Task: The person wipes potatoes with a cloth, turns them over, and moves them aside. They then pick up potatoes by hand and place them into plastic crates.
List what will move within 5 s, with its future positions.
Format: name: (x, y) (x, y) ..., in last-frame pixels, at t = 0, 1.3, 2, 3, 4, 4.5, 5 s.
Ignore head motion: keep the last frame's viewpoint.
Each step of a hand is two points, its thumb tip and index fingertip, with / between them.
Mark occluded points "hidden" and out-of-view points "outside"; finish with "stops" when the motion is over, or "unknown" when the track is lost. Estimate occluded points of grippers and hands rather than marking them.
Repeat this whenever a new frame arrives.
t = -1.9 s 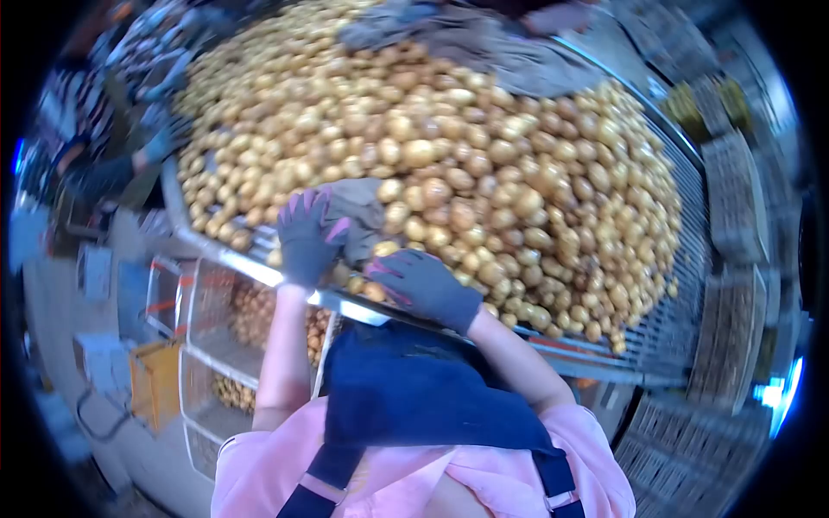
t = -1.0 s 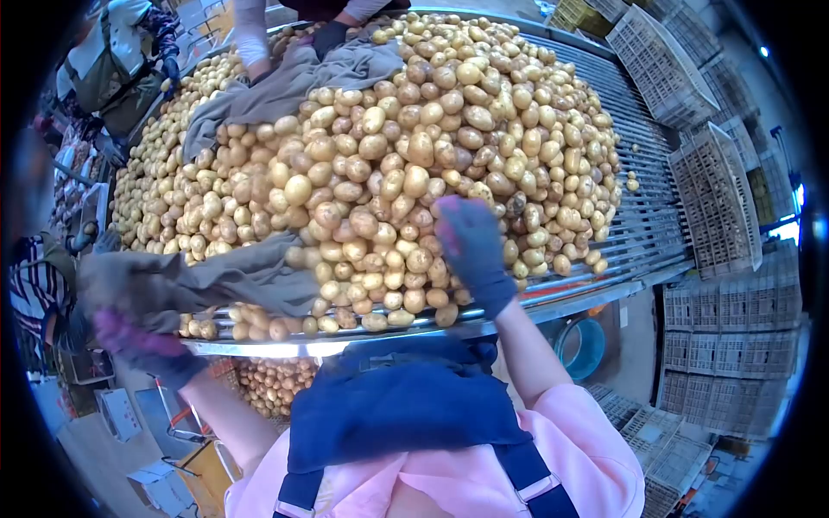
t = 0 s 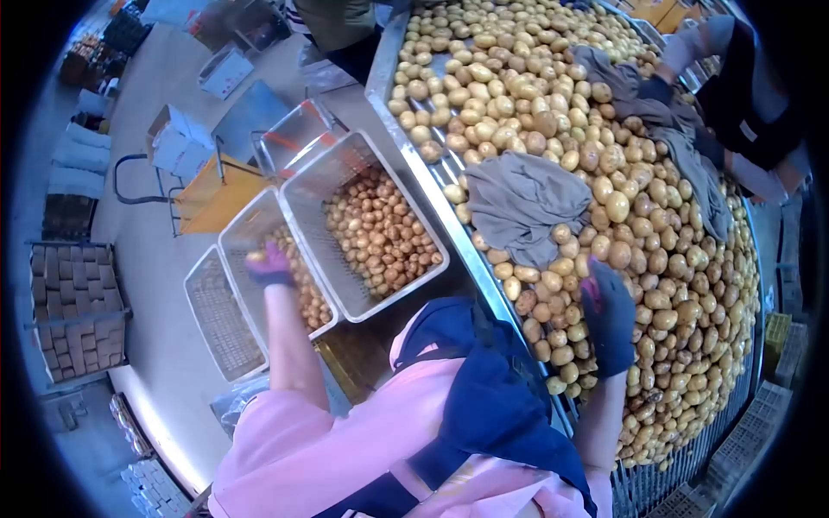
grey cloth: (525, 205) (708, 72) (702, 259) (662, 271) (674, 345) (683, 369) (637, 262)
right hand: (587, 283)/(594, 259) (580, 221)/(593, 208) unknown

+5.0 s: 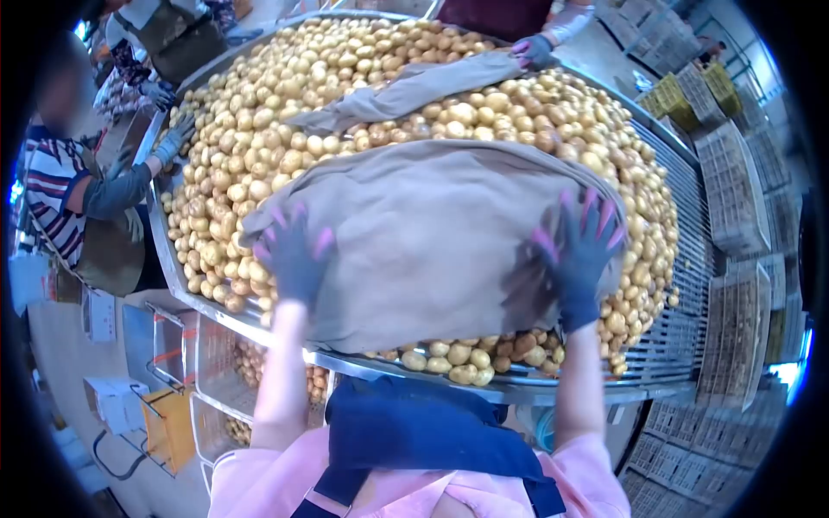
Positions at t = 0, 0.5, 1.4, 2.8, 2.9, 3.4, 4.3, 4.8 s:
grey cloth: (434, 240) (404, 205) (476, 169) (463, 256) (460, 256) (454, 260) (428, 171) (426, 178)
left hand: (319, 239)/(288, 206) (345, 165)/(331, 137) (346, 278)/(331, 248) (416, 277)/(410, 249) (402, 228)/(398, 210) (343, 167)/(341, 149) (429, 110)/(415, 91) (421, 120)/(412, 110)
right hand: (546, 232)/(581, 194) (405, 159)/(408, 128) (650, 117)/(649, 118) (488, 238)/(492, 207) (504, 222)/(508, 193) (567, 237)/(579, 213) (479, 117)/(489, 97) (452, 130)/(463, 106)

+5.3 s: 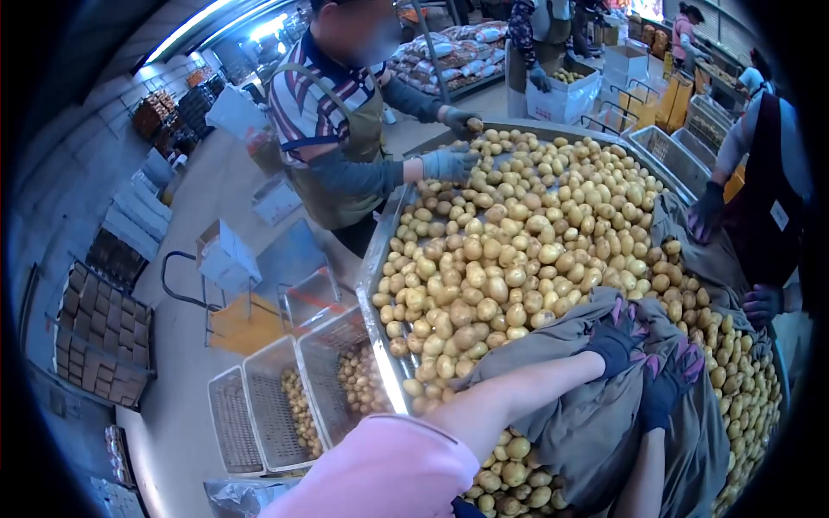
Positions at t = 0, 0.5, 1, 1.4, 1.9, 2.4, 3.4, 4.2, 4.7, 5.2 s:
grey cloth: (609, 408) (608, 404) (603, 401) (598, 403) (591, 394) (604, 393) (613, 409) (597, 419) (588, 419) (508, 420)
left hand: (641, 365)/(645, 332) (618, 366)/(629, 331) (607, 369)/(609, 338) (606, 368)/(611, 340) (603, 378)/(611, 353) (584, 393)/(598, 374) (533, 416)/(546, 392) (524, 426)/(539, 398) (553, 459)/(588, 420) unknown
right hand: (653, 368)/(683, 348) (632, 391)/(654, 370) (619, 400)/(642, 373) (618, 395)/(645, 368) (613, 394)/(638, 364) (614, 392)/(640, 367) (619, 490)/(648, 468) (655, 505)/(668, 492) unknown

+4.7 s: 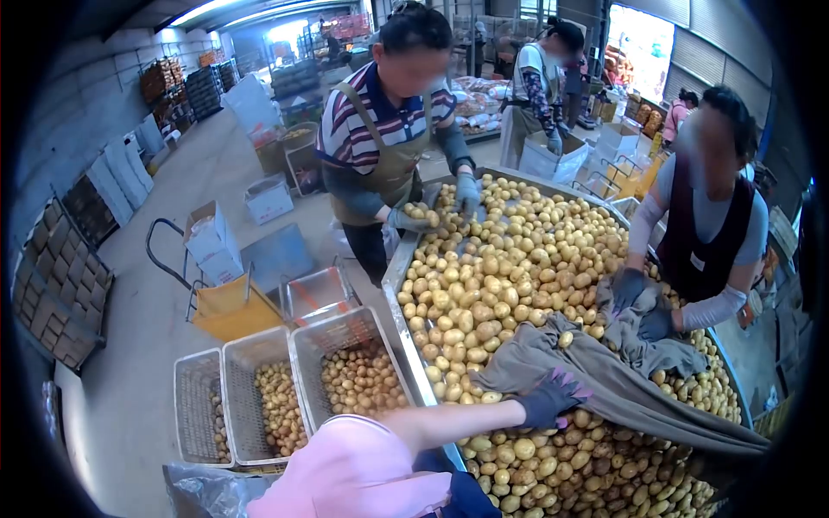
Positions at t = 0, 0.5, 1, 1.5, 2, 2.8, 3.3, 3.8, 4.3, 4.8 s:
grey cloth: (596, 376) (537, 381) (477, 382) (480, 377) (481, 367) (512, 374) (506, 372) (558, 352) (527, 363) (545, 356)

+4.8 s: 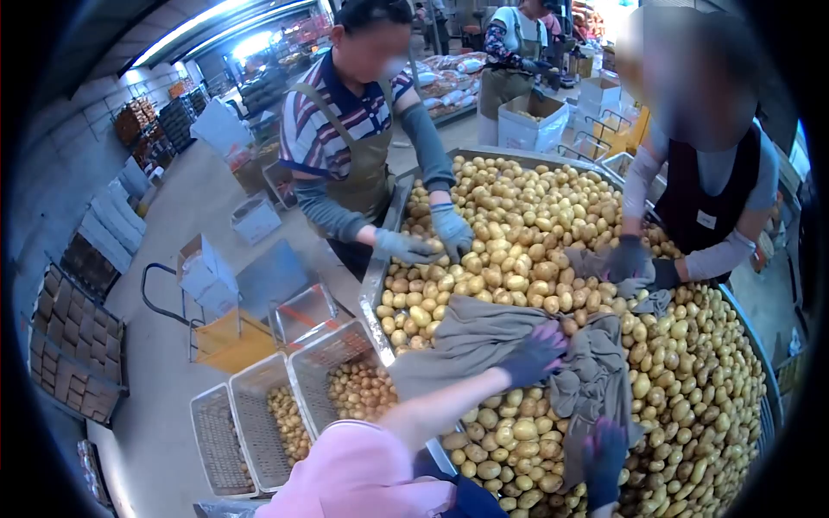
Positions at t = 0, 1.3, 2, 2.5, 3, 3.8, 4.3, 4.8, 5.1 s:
grey cloth: (538, 363) (542, 483) (542, 495) (540, 515) outside outside stops
left hand: (556, 365)/(563, 346) (522, 505)/(542, 499) (523, 429)/(535, 401) (507, 517)/(528, 505) (522, 457)/(535, 448) (524, 421)/(531, 412) (545, 385)/(565, 365) (387, 360)/(384, 343) (397, 387)/(403, 372)

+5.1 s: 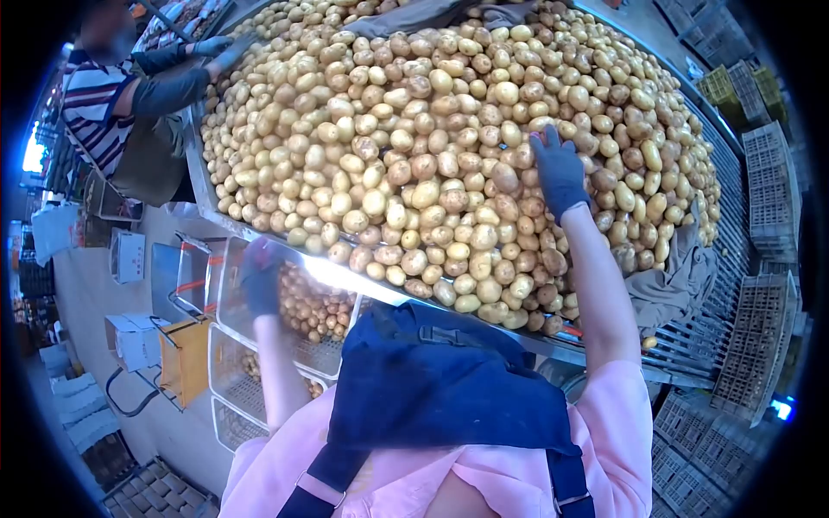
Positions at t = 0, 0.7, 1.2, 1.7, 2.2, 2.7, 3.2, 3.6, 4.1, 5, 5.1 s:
left hand: (271, 255)/(264, 238) (450, 195)/(473, 186) (262, 281)/(256, 276) (383, 144)/(384, 141) (424, 136)/(419, 125) (408, 163)/(420, 145) (439, 107)/(426, 88) (261, 216)/(246, 219) (266, 218)/(267, 215) (249, 247)/(231, 240) (298, 208)/(266, 191)
right hand: (544, 152)/(535, 138) (527, 252)/(546, 219) (507, 224)/(509, 204) (485, 237)/(485, 217) stops

